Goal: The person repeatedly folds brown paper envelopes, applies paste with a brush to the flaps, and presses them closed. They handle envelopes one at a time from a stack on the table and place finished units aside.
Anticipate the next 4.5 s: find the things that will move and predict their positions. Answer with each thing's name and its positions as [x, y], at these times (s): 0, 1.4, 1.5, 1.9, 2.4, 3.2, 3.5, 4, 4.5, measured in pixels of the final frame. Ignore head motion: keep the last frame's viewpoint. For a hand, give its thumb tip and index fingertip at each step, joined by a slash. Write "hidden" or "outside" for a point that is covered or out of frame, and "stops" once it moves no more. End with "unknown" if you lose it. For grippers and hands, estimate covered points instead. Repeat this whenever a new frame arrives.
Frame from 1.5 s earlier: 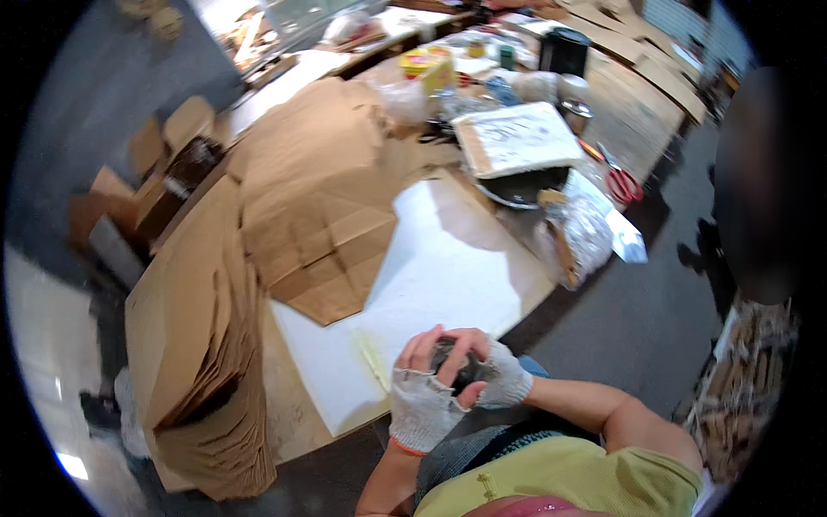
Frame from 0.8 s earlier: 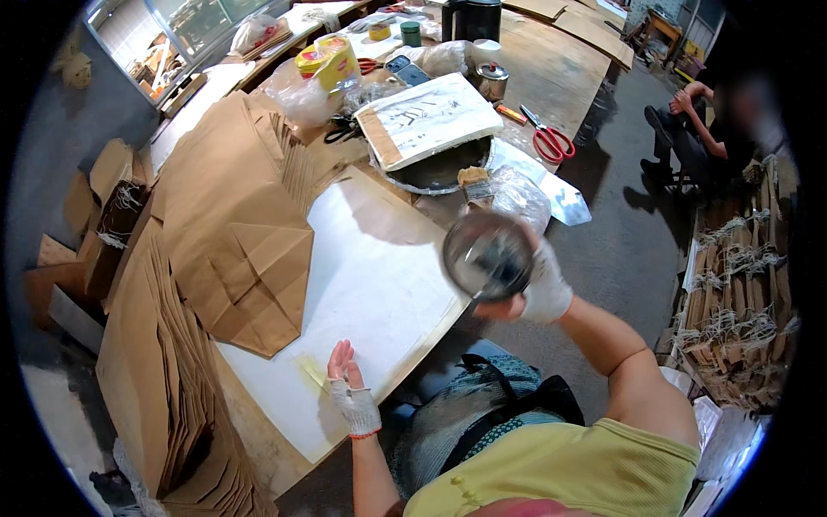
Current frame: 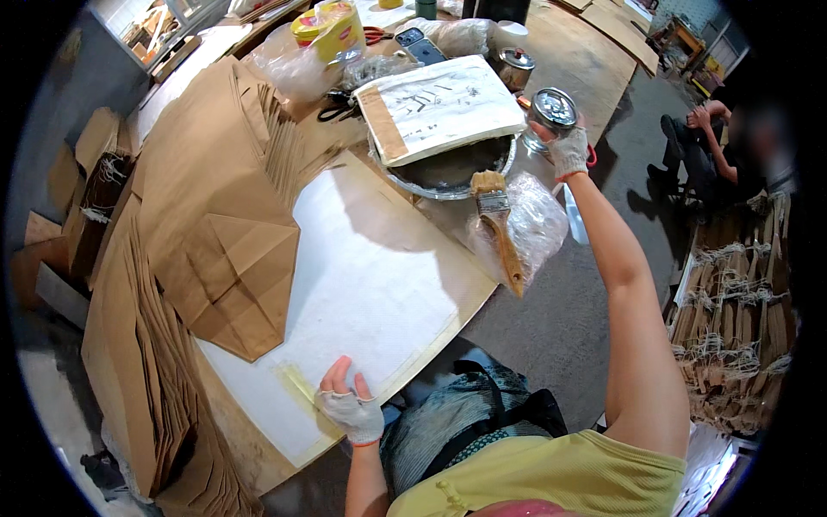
brown paper envelope: [213, 207] [224, 209] [219, 206] [178, 191] [206, 181] [244, 257] [254, 285] [280, 322] [290, 318]
left hand: [356, 375]/[348, 361] [250, 406]/[224, 394] [251, 407]/[225, 394] [244, 413]/[223, 401] [150, 272]/[153, 264] [253, 385]/[247, 382] [296, 395]/[273, 387] [371, 412]/[336, 376] [317, 414]/[291, 390]
right hand: [531, 125]/[562, 108] [308, 203]/[311, 200] [290, 218]/[297, 214] [212, 128]/[222, 134] [252, 170]/[274, 149] [382, 250]/[389, 218] [393, 304]/[376, 266] [418, 354]/[367, 335] [382, 303]/[372, 296]

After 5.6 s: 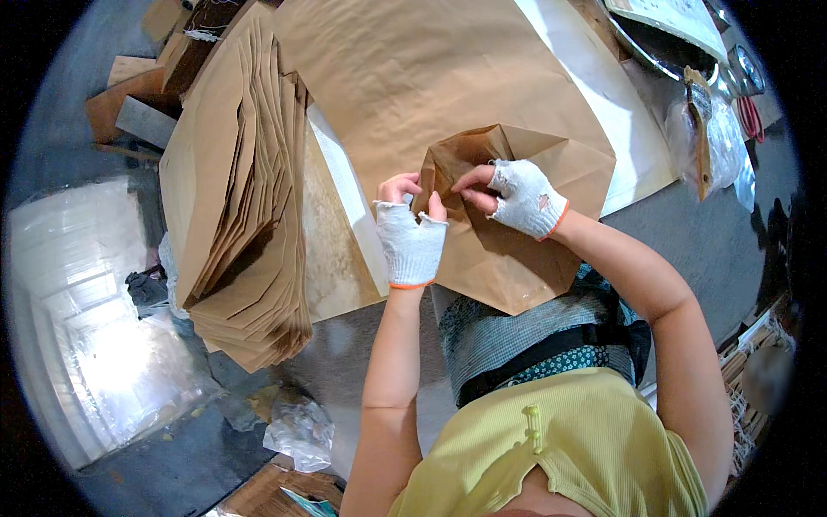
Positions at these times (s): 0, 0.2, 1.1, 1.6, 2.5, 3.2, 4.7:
brown paper envelope: [439, 90] [440, 92] [422, 99] [424, 110] [447, 119] [445, 128] [434, 77]
wooden-handled paste brush: [700, 127] [700, 127] [700, 127] [700, 127] [700, 127] [700, 127] [720, 67]
left hand: [434, 195]/[416, 181] [422, 198]/[421, 197] [411, 175]/[416, 177] [434, 160]/[427, 141] [462, 234]/[475, 202] [466, 247]/[456, 193] [461, 259]/[452, 246]
right hand: [470, 198]/[460, 191] [465, 226]/[453, 219] [458, 202]/[458, 175] [490, 200]/[487, 180] [586, 164]/[584, 151] [590, 173]/[576, 154] [706, 67]/[709, 58]

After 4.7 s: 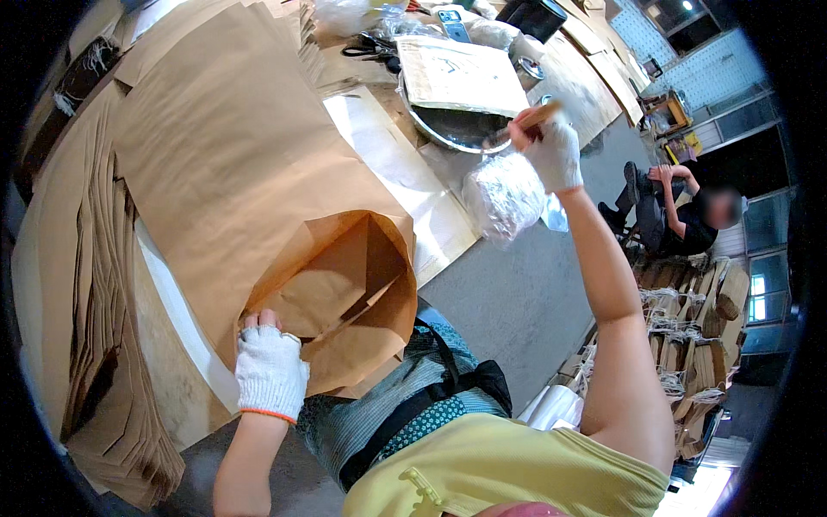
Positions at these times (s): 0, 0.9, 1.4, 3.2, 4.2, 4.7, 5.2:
brown paper envelope: [252, 187] [255, 212] [265, 240] [286, 216] [271, 254] [278, 251] [271, 257]
wooden-handled paste brush: [523, 127] [485, 140] [315, 330] [405, 280] [278, 226] [324, 246] [344, 336]
left hand: [297, 361]/[285, 351] [295, 368]/[276, 324] [298, 345]/[273, 301] [278, 274]/[266, 272] [328, 288]/[256, 258] [327, 299]/[261, 270] [265, 308]/[240, 273]
right hand: [508, 131]/[513, 122] [496, 117]/[491, 121] [319, 329]/[323, 320] [404, 264]/[404, 266] [299, 207]/[281, 200] [344, 236]/[329, 234] [370, 332]/[342, 327]

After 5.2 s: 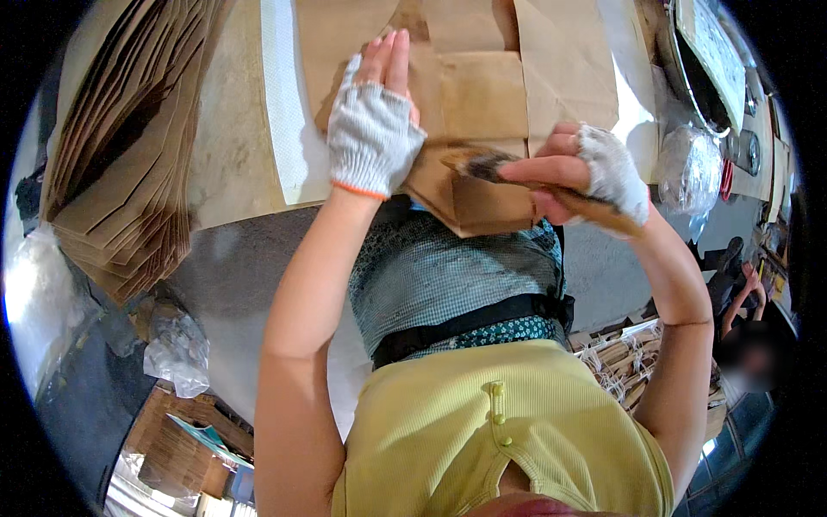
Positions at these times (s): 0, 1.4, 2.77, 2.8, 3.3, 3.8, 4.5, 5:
brown paper envelope: [452, 39] [463, 25] [447, 17] [448, 15] [447, 33] [453, 41] [432, 46] [440, 40]
wooden-handled paste brush: [532, 182] [492, 219] [701, 162] stops
left hand: [402, 92]/[401, 34] [407, 62]/[401, 25] [396, 108]/[393, 63] [395, 103]/[391, 56] [386, 142]/[404, 105] [396, 193]/[434, 174] [422, 113]/[414, 110] [447, 161]/[441, 93]
right hand: [533, 193]/[511, 166] [491, 224]/[506, 225] [669, 143]/[670, 117] [649, 126]/[646, 100] [573, 125]/[561, 95] [573, 194]/[553, 177] [536, 113]/[550, 105] [484, 131]/[482, 99]

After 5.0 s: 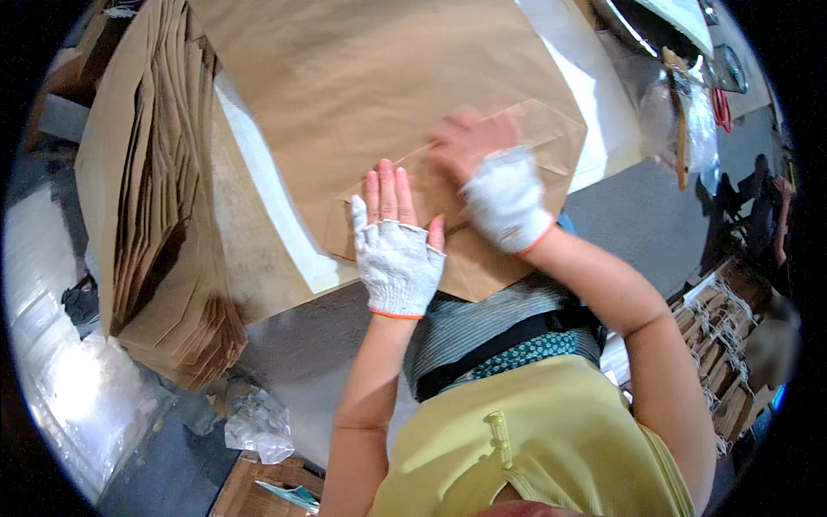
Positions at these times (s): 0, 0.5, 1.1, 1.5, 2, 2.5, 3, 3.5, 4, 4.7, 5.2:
brown paper envelope: [394, 101] [400, 109] [385, 71] [354, 34] [376, 34] [370, 46] [359, 37] [339, 2] [339, 2] [368, 32] [376, 60]
fanned stack of brown paper envelopes: [149, 213] [149, 213] [149, 213] [149, 213] [87, 223] [116, 254] [145, 220] [135, 246] [122, 280] [111, 276] [111, 276]
left hand: [433, 221]/[400, 168] [367, 253]/[358, 233] [399, 229]/[354, 183] [430, 228]/[443, 185] [84, 265]/[91, 247] [290, 189]/[266, 174] [227, 111]/[221, 96] [166, 135]/[163, 112] [128, 211]/[124, 200] [167, 239]/[159, 235] [335, 203]/[317, 182]
right hand: [455, 182]/[440, 155] [457, 211]/[411, 176] [504, 181]/[510, 115] [560, 72]/[551, 73] [558, 95]/[559, 97] [510, 111]/[488, 73] [516, 91]/[501, 58] [539, 76]/[526, 49] [566, 93]/[567, 58] [530, 92]/[515, 55] [542, 93]/[534, 75]

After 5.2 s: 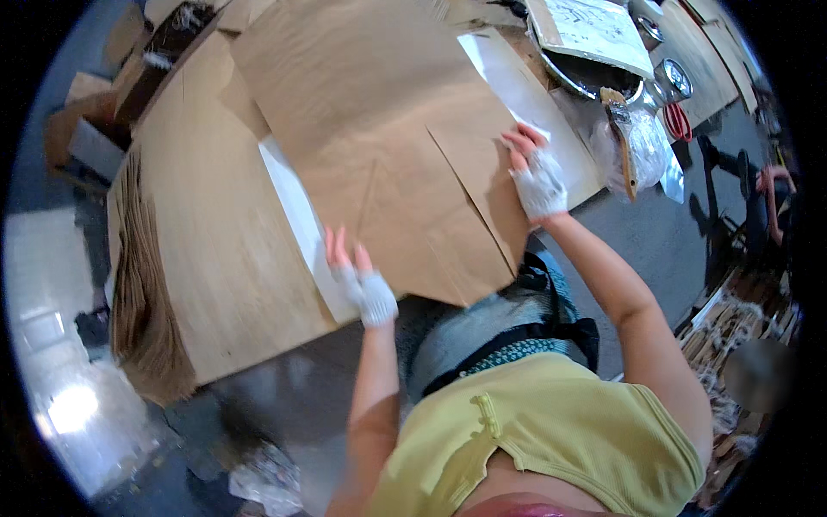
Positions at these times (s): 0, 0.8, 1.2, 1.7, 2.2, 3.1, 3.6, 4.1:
brown paper envelope: [388, 136] [403, 157] [403, 160] [383, 135] [383, 128] [396, 146] [406, 166] [392, 152]
left hand: [358, 246]/[344, 230] [415, 273]/[411, 229] [423, 288]/[391, 238] [407, 221]/[378, 193] [370, 211]/[369, 212] [413, 239]/[409, 237] [396, 272]/[397, 237] [423, 249]/[414, 241]
right hand: [513, 151]/[506, 138] [517, 213]/[481, 192] [508, 222]/[486, 181] [409, 225]/[416, 218] [399, 217]/[405, 203] [496, 195]/[495, 188] [521, 215]/[511, 198] [506, 227]/[516, 217]

